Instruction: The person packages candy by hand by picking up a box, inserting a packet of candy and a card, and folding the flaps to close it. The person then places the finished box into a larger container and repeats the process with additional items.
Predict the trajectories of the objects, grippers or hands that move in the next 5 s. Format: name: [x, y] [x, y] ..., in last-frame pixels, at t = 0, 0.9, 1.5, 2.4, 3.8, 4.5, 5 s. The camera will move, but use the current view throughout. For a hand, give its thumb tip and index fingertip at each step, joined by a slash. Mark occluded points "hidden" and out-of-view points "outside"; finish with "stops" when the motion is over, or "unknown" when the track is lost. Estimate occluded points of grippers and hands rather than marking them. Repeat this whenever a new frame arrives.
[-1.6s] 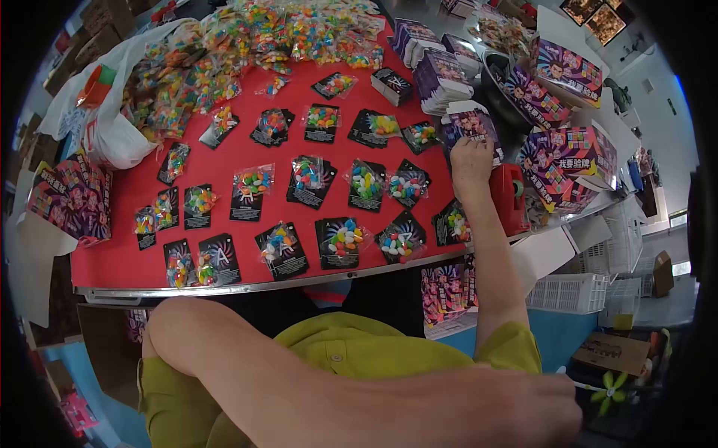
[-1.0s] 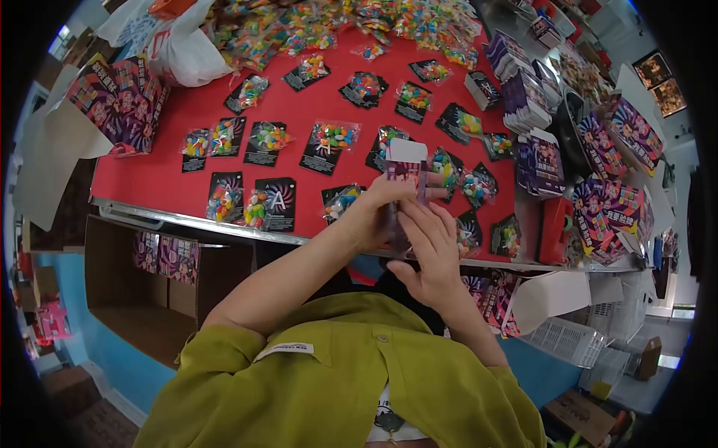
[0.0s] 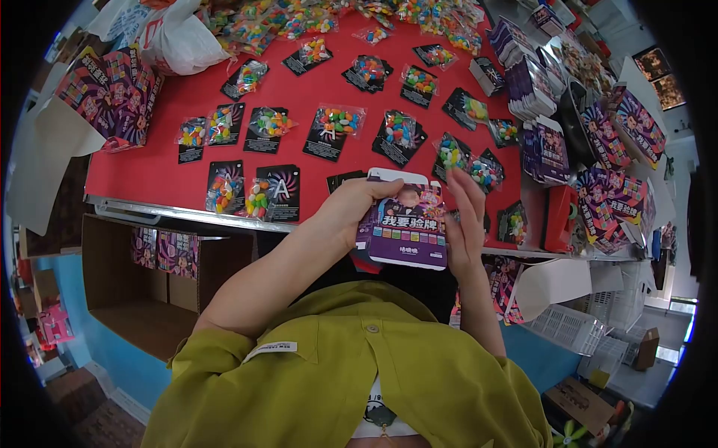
purple printed candy box: [406, 224] [426, 169] [422, 180] [418, 175] [385, 189] [357, 170] [410, 205]
candy packet with black cards: [417, 209] [417, 209] [417, 209] [417, 209] [419, 210] [409, 209] [476, 164]
left hand: [398, 181]/[408, 184] [406, 153]/[419, 139] [406, 196]/[426, 171] [410, 166]/[416, 155] [400, 197]/[407, 175] [375, 186]/[384, 156] [420, 218]/[431, 198]
right hand: [452, 210]/[454, 175] [453, 178]/[445, 158] [437, 193]/[441, 168] [435, 174]/[436, 160] [433, 215]/[439, 186] [412, 203]/[419, 179] [487, 159]/[496, 145]

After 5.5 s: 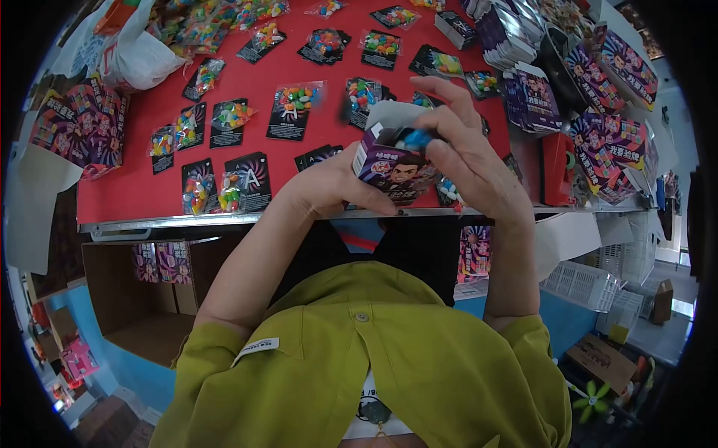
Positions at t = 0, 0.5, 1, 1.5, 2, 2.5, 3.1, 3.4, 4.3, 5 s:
purple printed candy box: [395, 162] [398, 171] [389, 188] [394, 190] [390, 191] [410, 182] [348, 113] [130, 164] [128, 194] [128, 194]
purple printed candy box: [536, 99] [536, 99] [536, 99] [536, 99] [536, 99] [536, 99] [528, 92] [528, 94] [375, 135] [383, 192]
candy packet with black cards: [413, 139] [396, 164] hidden hidden hidden hidden hidden hidden hidden hidden
left hand: [396, 209]/[416, 161] [399, 185]/[398, 149] [391, 179]/[402, 152] [383, 204]/[399, 170] [386, 189]/[391, 170] [390, 194]/[403, 155] [403, 141]/[399, 106] [140, 156]/[129, 145] [401, 146]/[403, 101] [405, 198]/[412, 171]
right hand: [417, 142]/[426, 124] [443, 175]/[445, 142] [436, 183]/[420, 156] [410, 200]/[409, 182] [409, 194]/[409, 180] [426, 181]/[427, 155] [530, 102]/[529, 108] [533, 104]/[537, 112] [389, 191]/[383, 156] [405, 154]/[407, 135]

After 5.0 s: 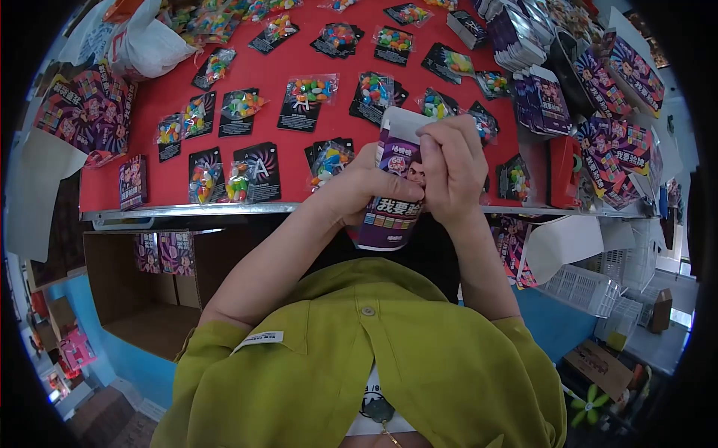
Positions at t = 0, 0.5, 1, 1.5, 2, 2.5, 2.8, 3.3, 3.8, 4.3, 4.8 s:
purple printed candy box: [397, 185] [423, 202] [434, 169] [431, 169] [430, 178] [428, 180] [421, 176] [304, 136] [213, 161] [258, 175] [232, 169]
candy packet with black cards: [330, 162] [330, 162] [330, 162] [330, 162] [330, 162] [330, 162] [330, 162] [330, 162] [300, 188] [331, 172] [337, 172]
left hand: [419, 191]/[425, 165] [406, 165]/[417, 177] [424, 192]/[413, 147] [408, 161]/[421, 149] [413, 184]/[417, 164] [414, 182]/[419, 172] [415, 174]/[417, 154] [255, 140]/[314, 96] [200, 171]/[216, 126] [269, 176]/[282, 155] [248, 168]/[261, 144]
right hand: [420, 147]/[423, 129] [472, 223]/[460, 187] [449, 165]/[454, 152] [459, 171]/[445, 151] [436, 187]/[441, 162] [438, 186]/[438, 161] [436, 186]/[436, 163] [376, 170]/[365, 149] [308, 184]/[297, 172] [340, 163]/[328, 137] [343, 167]/[340, 137]

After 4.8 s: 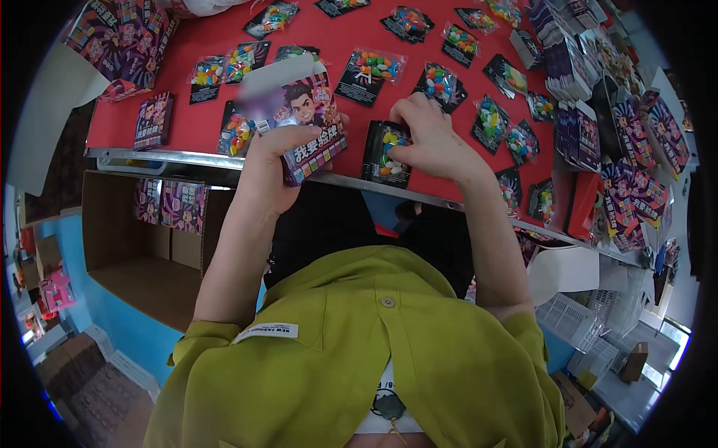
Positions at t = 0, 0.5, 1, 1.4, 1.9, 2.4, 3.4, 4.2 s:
purple printed candy box: [297, 121] [398, 172] [422, 141] [434, 154] [437, 161] [436, 163] [435, 159] [449, 149]
candy packet with black cards: [388, 153] [447, 98] [434, 118] [437, 149] hidden hidden hidden hidden
left hand: [312, 125]/[327, 103] [397, 178]/[424, 163] [418, 181]/[444, 131] [406, 168]/[427, 114] [411, 154]/[432, 143] [419, 173]/[436, 149] [419, 163]/[429, 149] [445, 169]/[449, 114]
right hand: [397, 149]/[400, 119] [448, 99]/[467, 70] [451, 135]/[446, 107] [447, 157]/[458, 124] [448, 161]/[456, 122] [455, 168]/[453, 141] [447, 172]/[447, 150] [575, 137]/[594, 132]

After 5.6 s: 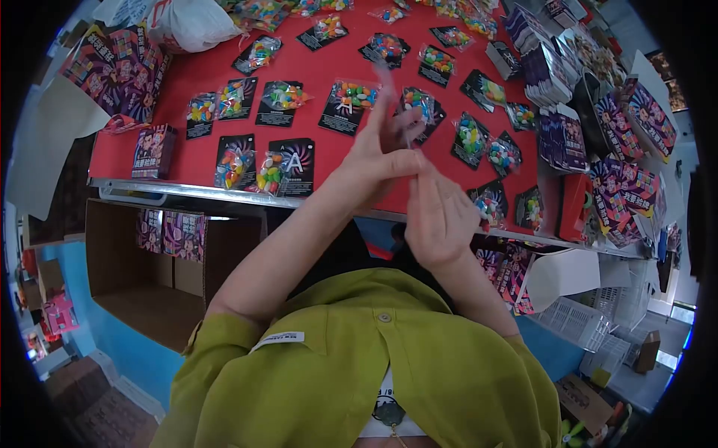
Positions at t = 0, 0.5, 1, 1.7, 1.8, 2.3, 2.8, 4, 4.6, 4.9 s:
purple printed candy box: [395, 112] [413, 195] [409, 212] [424, 169] [424, 173] [419, 187] [411, 189] [415, 190] [443, 200] [455, 204]
left hand: [419, 153]/[405, 96] [400, 197]/[430, 170] [393, 187]/[409, 191] [393, 148]/[407, 134] [394, 157]/[411, 145] [404, 186]/[411, 170] [394, 186]/[401, 172] [367, 188]/[369, 195] [446, 203]/[457, 188] [463, 210]/[467, 192]
right hand: [412, 186]/[423, 160] [432, 161]/[436, 134] [436, 263]/[434, 206] [459, 171]/[431, 144] [461, 165]/[437, 140] [432, 197]/[438, 174] [426, 194]/[426, 177] [440, 213]/[445, 195] [484, 229]/[493, 215] [495, 224]/[496, 211]

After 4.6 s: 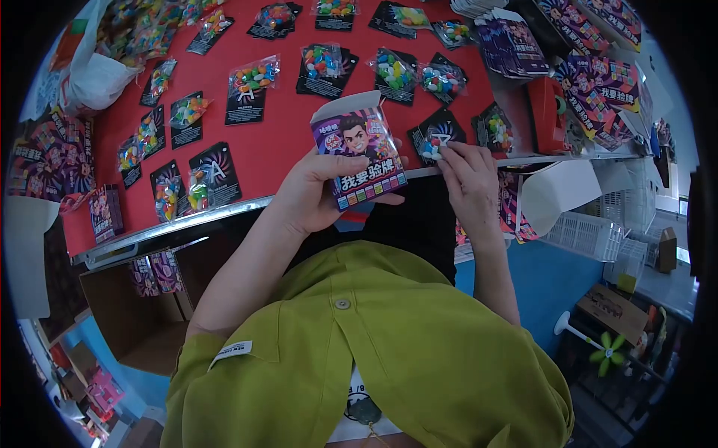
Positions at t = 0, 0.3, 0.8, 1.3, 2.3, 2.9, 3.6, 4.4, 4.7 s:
purple printed candy box: [359, 157] [379, 155] [393, 157] [376, 160] [356, 148] [333, 148] [325, 156] [333, 159] [333, 161]
candy packet with black cards: [435, 138] [434, 139] [442, 136] [472, 114] [373, 115] [312, 147] [326, 154] hidden hidden
left hand: [365, 158]/[381, 135] [391, 159]/[396, 135] [405, 160]/[412, 138] [388, 172]/[400, 141] [368, 196]/[378, 136] [337, 181]/[343, 120] [315, 150]/[333, 114] [319, 170]/[328, 133] [323, 173]/[326, 145]
right hand: [441, 169]/[446, 150] [451, 160]/[446, 144] [443, 139]/[466, 116] [485, 106]/[495, 82] [393, 118]/[390, 72] [356, 160]/[338, 148] [392, 137]/[363, 94] [360, 164]/[350, 143] [356, 169]/[346, 151]

